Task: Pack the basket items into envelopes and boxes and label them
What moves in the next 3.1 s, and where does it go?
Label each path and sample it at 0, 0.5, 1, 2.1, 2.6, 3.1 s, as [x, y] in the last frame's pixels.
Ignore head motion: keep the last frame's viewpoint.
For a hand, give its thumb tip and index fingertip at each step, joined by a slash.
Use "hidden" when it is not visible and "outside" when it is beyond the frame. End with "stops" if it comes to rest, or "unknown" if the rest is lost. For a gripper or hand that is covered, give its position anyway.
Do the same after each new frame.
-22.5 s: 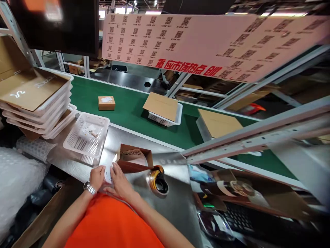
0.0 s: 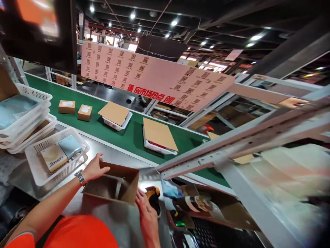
yellow tape dispenser: [153, 200] [153, 200] [153, 200] hidden [161, 201] [133, 185]
left hand: [109, 168]/[104, 155] [102, 164]/[95, 151] [105, 195]/[104, 178] unknown
right hand: [137, 195]/[133, 190] [116, 182]/[123, 174] [119, 184]/[126, 175] unknown

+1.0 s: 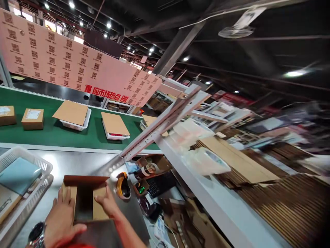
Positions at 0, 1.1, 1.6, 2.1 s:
yellow tape dispenser: [123, 186] hidden [128, 183] [107, 186]

